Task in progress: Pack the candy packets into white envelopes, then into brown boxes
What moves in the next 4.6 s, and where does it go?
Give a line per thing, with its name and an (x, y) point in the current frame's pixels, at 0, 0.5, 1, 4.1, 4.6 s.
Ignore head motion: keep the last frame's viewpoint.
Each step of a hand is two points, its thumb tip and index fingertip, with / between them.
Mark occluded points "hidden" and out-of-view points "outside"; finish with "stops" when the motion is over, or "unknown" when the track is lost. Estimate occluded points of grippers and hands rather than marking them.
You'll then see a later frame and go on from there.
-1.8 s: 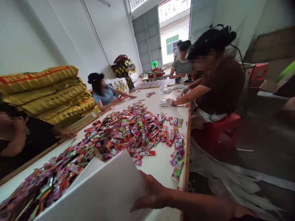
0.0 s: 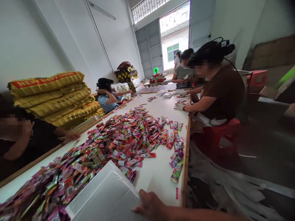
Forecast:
stack of white bubble envelopes: (108, 201) (104, 203) (125, 220) (160, 167) (160, 166)
right hand: (133, 217)/(139, 206) (134, 219)/(132, 199) (136, 203)/(137, 206) (168, 170)/(170, 165) (170, 171)/(171, 163)

